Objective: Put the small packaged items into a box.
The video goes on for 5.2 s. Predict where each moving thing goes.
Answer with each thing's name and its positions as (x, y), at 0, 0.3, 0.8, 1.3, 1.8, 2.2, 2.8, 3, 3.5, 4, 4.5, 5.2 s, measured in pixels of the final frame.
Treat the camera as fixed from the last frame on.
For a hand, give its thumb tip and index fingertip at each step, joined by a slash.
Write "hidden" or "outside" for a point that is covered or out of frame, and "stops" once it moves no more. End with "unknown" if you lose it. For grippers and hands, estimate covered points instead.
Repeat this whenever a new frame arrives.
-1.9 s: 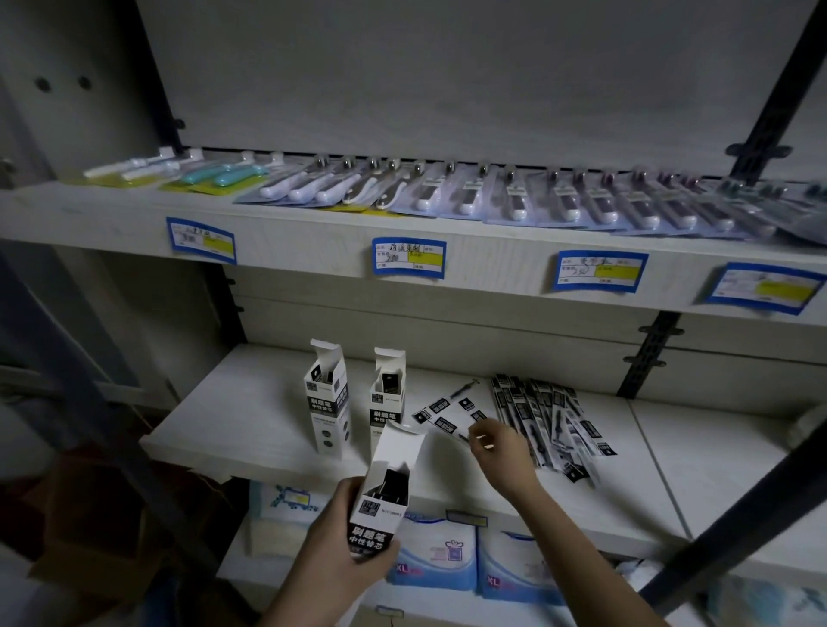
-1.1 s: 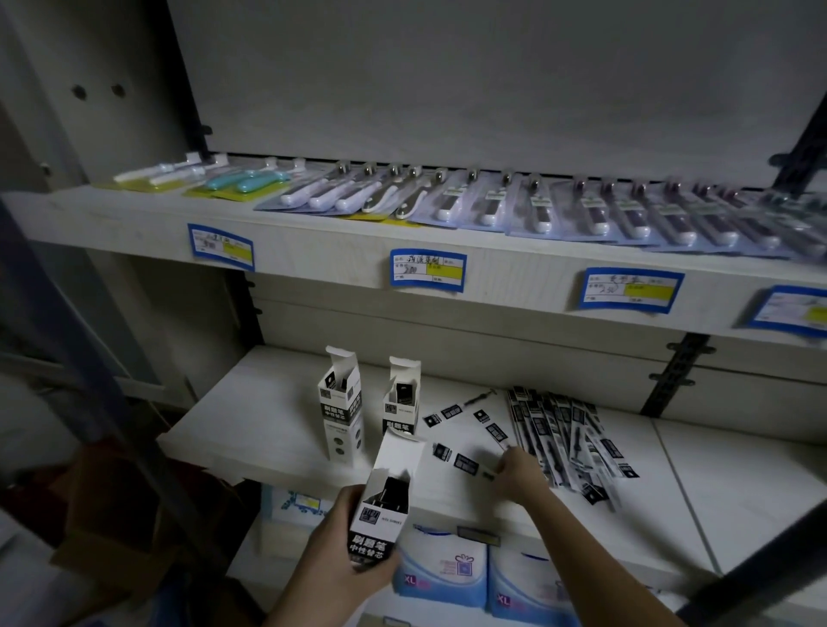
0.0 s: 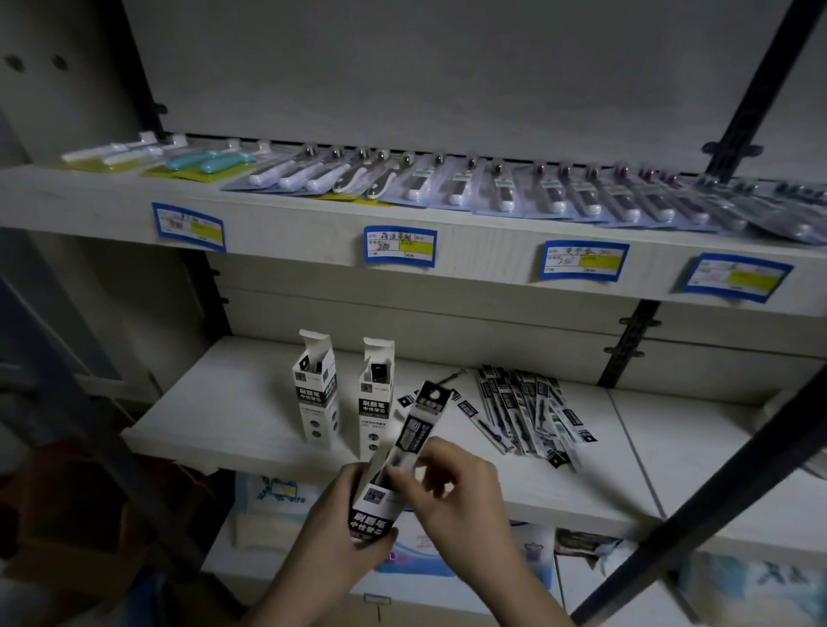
black-and-white pen refill box: (373, 508) (371, 513) (380, 509) (377, 504) (373, 498) (381, 494) (373, 497) (372, 498) (374, 489) (377, 490) (373, 501) (377, 503)
black-and-white pen refill packet: (413, 437) (406, 453) (402, 487) hidden hidden hidden hidden hidden hidden hidden hidden hidden
black-and-white pen refill packet: (477, 419) (477, 419) (477, 419) (477, 419) (475, 414) (476, 426) (482, 434) (484, 433) (518, 390) (473, 417) (424, 454) (408, 475)
left hand: (396, 535)/(389, 472) (394, 538)/(383, 480) (391, 550)/(390, 489) (394, 539)/(381, 482) (396, 528)/(379, 472) (400, 527)/(388, 468) (392, 534)/(380, 472) (391, 537)/(380, 473) (392, 528)/(382, 464) (400, 528)/(388, 468) (398, 533)/(387, 467) (399, 539)/(391, 476)
right hand: (391, 468)/(410, 479) (403, 451)/(413, 468) (367, 526)/(376, 513) (454, 418)/(451, 427) (492, 434)/(486, 428) (485, 440)/(488, 436) (497, 451)/(494, 450) (508, 451)/(497, 450) (485, 379)/(465, 396) (458, 407)/(441, 465) (411, 449)/(429, 443) (387, 479)/(399, 480)

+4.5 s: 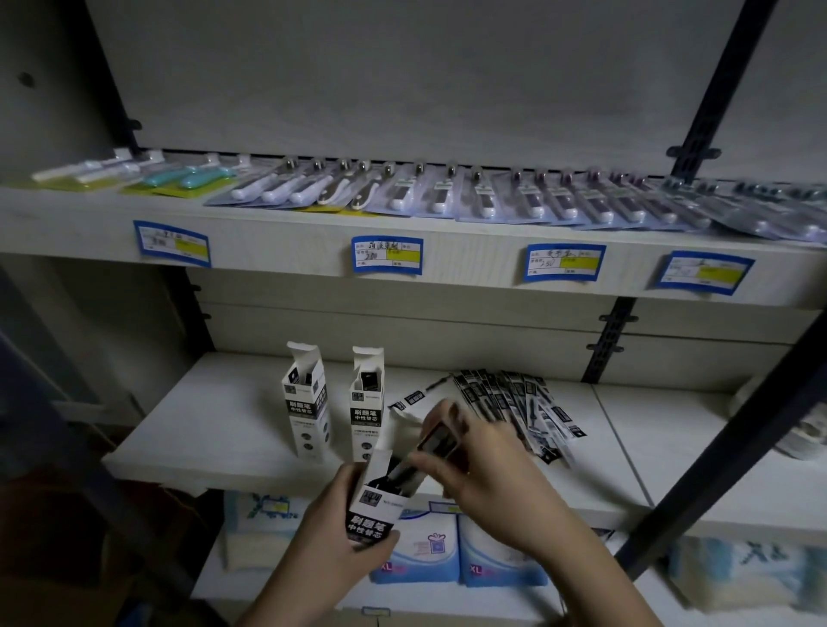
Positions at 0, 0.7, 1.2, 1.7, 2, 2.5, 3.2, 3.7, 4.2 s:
black-and-white pen refill box: (372, 509) (376, 511) (382, 490) (350, 488) (343, 487) (343, 487) (360, 512) (393, 504) (405, 508)
black-and-white pen refill packet: (425, 456) (410, 478) hidden hidden hidden hidden hidden hidden hidden
black-and-white pen refill packet: (421, 393) (421, 393) (421, 393) (421, 393) (420, 393) (425, 423) (466, 439) (521, 412) (498, 432)
left hand: (398, 539)/(384, 475) (400, 546)/(388, 483) (401, 527)/(395, 468) (376, 516)/(359, 464) (367, 508)/(345, 459) (370, 519)/(349, 459) (383, 554)/(371, 481) (415, 548)/(402, 483) (430, 546)/(411, 487)
right hand: (409, 454)/(425, 447) (386, 485)/(398, 486) (366, 507)/(390, 496) (423, 396)/(418, 392) (427, 415)/(411, 386) (445, 425)/(431, 414) (481, 445)/(473, 447) (515, 412)/(520, 422) (486, 433)/(501, 451)

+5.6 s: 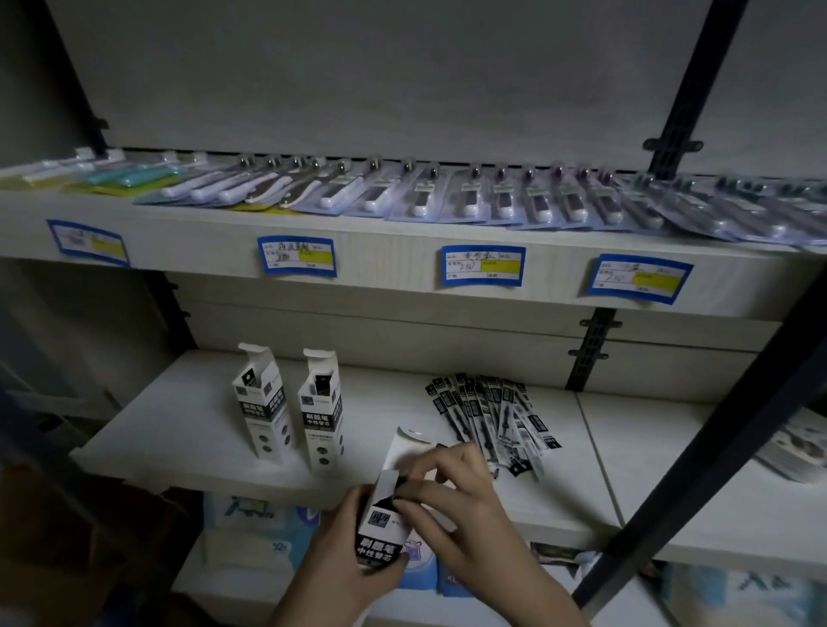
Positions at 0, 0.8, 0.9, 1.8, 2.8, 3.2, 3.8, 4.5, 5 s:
black-and-white pen refill box: (384, 525) (288, 480) (293, 477) (315, 488) (345, 462) (345, 473) (355, 479) (357, 468) (361, 472)
black-and-white pen refill packet: hidden (396, 440) (396, 440) (437, 449) (417, 383) (375, 410) (371, 440) hidden hidden
left hand: (406, 564)/(392, 495) (311, 518)/(311, 453) (317, 519)/(317, 452) (333, 529)/(325, 464) (365, 501)/(351, 438) (362, 509)/(354, 447) (371, 521)/(368, 459) (373, 501)/(374, 445) (377, 507)/(370, 444)
right hand: (397, 492)/(392, 489) (251, 482)/(275, 477) (258, 478)/(276, 466) (441, 451)/(448, 442) (410, 387)/(417, 405) (365, 414)/(370, 417) (356, 442)/(359, 450) (361, 461)/(356, 457) (513, 409)/(503, 413)

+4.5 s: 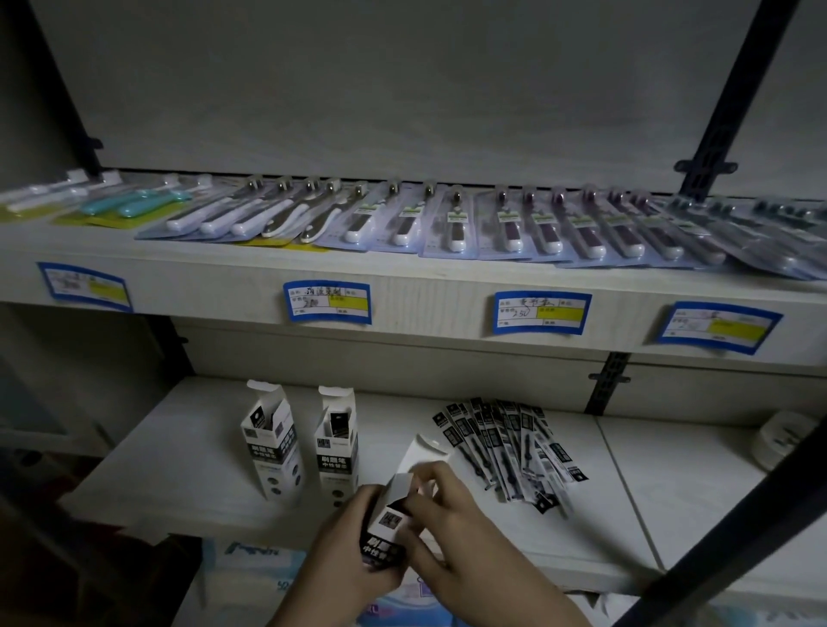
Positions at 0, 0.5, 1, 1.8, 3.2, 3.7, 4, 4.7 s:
black-and-white pen refill box: (386, 526) (391, 531) (383, 525) (407, 517) (393, 510) (389, 511) (393, 511) (398, 532)
black-and-white pen refill packet: hidden hidden hidden (535, 426) (434, 440) (421, 461) (425, 474) (421, 500)
left hand: (406, 565)/(404, 499) (411, 572)/(400, 498) (408, 563)/(394, 488) (425, 559)/(414, 495) (415, 544)/(409, 481) (414, 545)/(404, 486) (414, 549)/(407, 487) (424, 574)/(415, 505)
right hand: (397, 527)/(389, 519) (539, 442)/(530, 447) (527, 439)/(534, 455) (520, 435)/(510, 457) (406, 460)/(420, 468) (397, 469)/(401, 464) (404, 476)/(410, 488) (411, 502)/(416, 528)

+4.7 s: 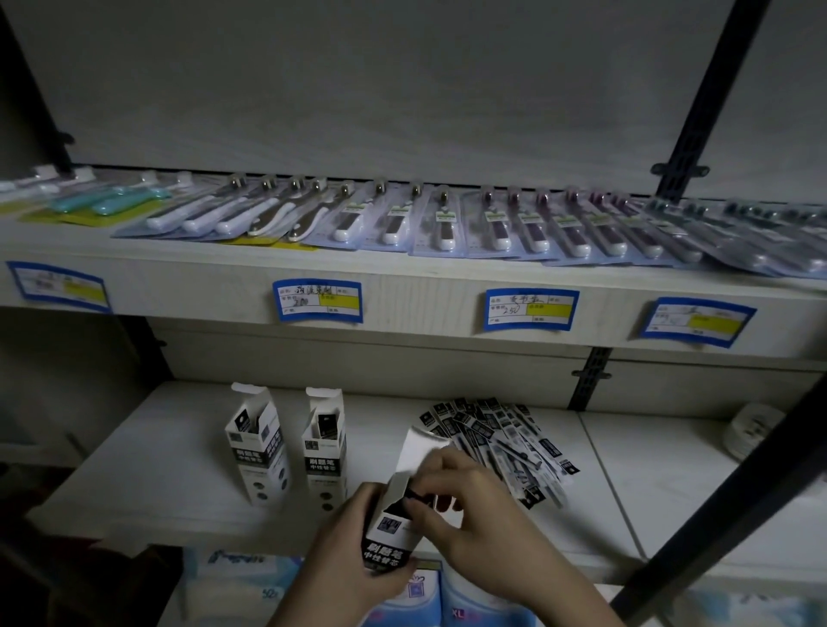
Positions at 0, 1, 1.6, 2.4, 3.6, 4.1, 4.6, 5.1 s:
black-and-white pen refill box: (389, 531) (392, 524) (372, 529) (366, 516) (387, 534) (386, 527) (384, 522) (382, 522)
black-and-white pen refill packet: hidden hidden hidden (530, 406) (423, 464) (423, 478) (414, 483) (401, 484)
left hand: (416, 572)/(406, 504) (424, 562)/(410, 494) (401, 566)/(380, 491) (396, 554)/(373, 479) (416, 570)/(402, 506) (419, 562)/(401, 493) (415, 558)/(398, 494) (421, 566)/(405, 498)
right hand: (403, 501)/(409, 526) (401, 526)/(392, 480) (510, 444)/(511, 447) (517, 419)/(516, 426) (390, 490)/(418, 498) (392, 484)/(382, 470) (387, 487)/(385, 478) (391, 485)/(396, 493)

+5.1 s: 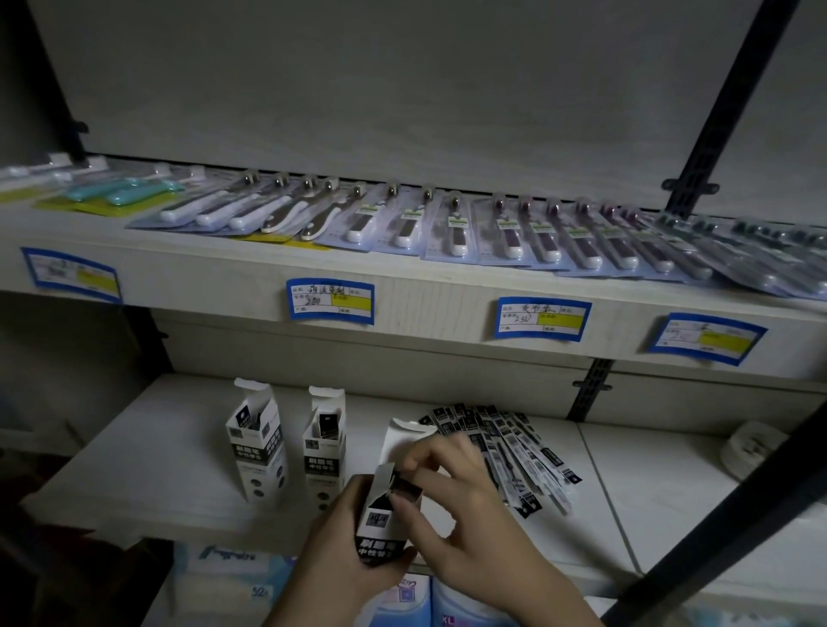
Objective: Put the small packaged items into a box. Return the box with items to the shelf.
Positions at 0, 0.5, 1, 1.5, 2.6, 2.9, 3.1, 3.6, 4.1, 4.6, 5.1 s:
black-and-white pen refill box: (381, 525) (382, 529) (378, 518) (398, 541) (400, 542) (396, 554) (394, 558) (280, 535) (127, 483) (101, 481) (96, 490)
left hand: (419, 571)/(405, 502) (413, 563)/(400, 502) (418, 556)/(372, 456) (434, 565)/(403, 477) (424, 564)/(394, 478) (434, 567)/(396, 492) (427, 565)/(392, 487) (313, 538)/(260, 477) (169, 487)/(109, 433) (151, 488)/(87, 434) (140, 497)/(78, 452)
right hand: (393, 489)/(398, 496) (357, 538)/(374, 518) (385, 505)/(374, 475) (432, 502)/(419, 496) (423, 502)/(408, 479) (416, 524)/(399, 489) (409, 526)/(395, 492) (404, 490)/(392, 484) (304, 487)/(287, 492) (276, 504)/(255, 510) (260, 540)/(239, 547)

